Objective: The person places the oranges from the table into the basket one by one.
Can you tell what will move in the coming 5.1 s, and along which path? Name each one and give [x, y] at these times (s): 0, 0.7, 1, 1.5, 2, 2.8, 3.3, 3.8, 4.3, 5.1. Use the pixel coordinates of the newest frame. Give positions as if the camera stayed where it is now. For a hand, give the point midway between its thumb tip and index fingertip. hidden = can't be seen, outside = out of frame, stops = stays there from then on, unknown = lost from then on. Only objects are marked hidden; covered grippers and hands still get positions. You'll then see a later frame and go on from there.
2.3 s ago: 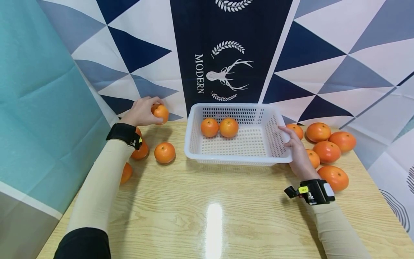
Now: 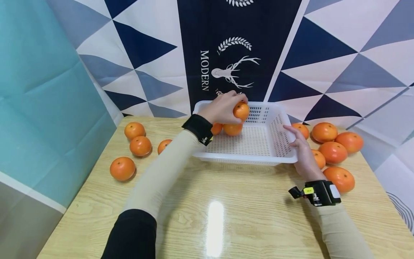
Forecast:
orange: [240, 111] [257, 112] [258, 114] [254, 118] [253, 122] [251, 126] stops
left hand: [251, 113] [267, 113] [268, 115] [265, 120] [263, 124] [262, 126] [262, 126] [264, 119] [264, 111] [236, 110]

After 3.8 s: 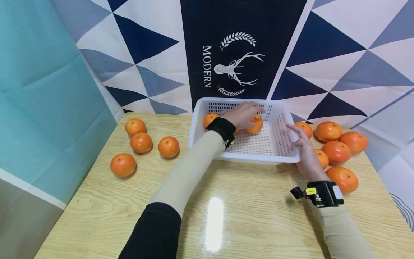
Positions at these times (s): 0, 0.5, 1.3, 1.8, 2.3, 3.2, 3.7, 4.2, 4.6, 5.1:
left hand: [267, 117] [267, 109] [239, 108] [218, 114] [201, 114] [191, 122] [192, 135] [192, 141] [189, 146] [185, 148]

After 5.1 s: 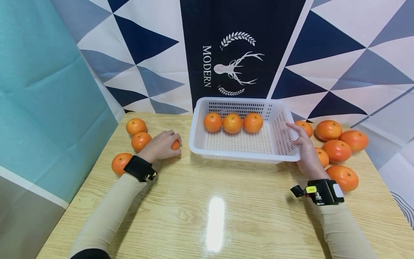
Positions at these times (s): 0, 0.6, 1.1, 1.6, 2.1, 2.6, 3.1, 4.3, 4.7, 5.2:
orange: [170, 146] [170, 146] [169, 133] [175, 125] [187, 121] [206, 122] [215, 121] [244, 115] [258, 119] [265, 128]
left hand: [186, 148] [185, 147] [185, 135] [189, 126] [202, 123] [222, 125] [230, 124] [259, 119] [273, 125] [279, 136]

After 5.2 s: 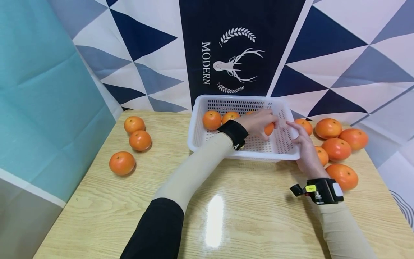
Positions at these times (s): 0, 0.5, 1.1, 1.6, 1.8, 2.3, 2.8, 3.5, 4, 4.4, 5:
orange: [265, 127] [267, 130] [265, 133] stops
left hand: [279, 134] [280, 137] [277, 142] [276, 143] [276, 143] [276, 143] [278, 141] [275, 132] [272, 127] [256, 118] [233, 117]

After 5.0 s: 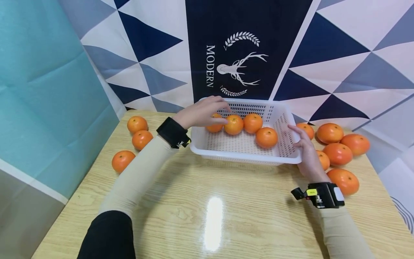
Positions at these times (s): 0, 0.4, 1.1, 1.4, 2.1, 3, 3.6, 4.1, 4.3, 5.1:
left hand: [236, 119] [217, 117] [184, 118] [175, 119] [164, 124] [160, 140] [158, 142] [159, 145] [160, 146] [164, 137]

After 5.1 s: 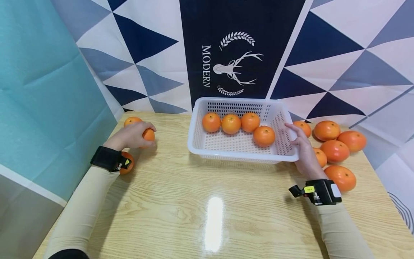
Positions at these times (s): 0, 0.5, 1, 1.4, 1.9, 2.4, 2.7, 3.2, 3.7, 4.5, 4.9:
orange: [146, 136] [152, 129] [163, 123] [179, 120] [204, 119] [222, 116] [234, 119] [241, 121] [245, 129] [247, 136] [245, 137]
left hand: [161, 137] [167, 130] [179, 125] [195, 122] [219, 122] [237, 120] [248, 123] [254, 125] [256, 137] [258, 145] [256, 147]

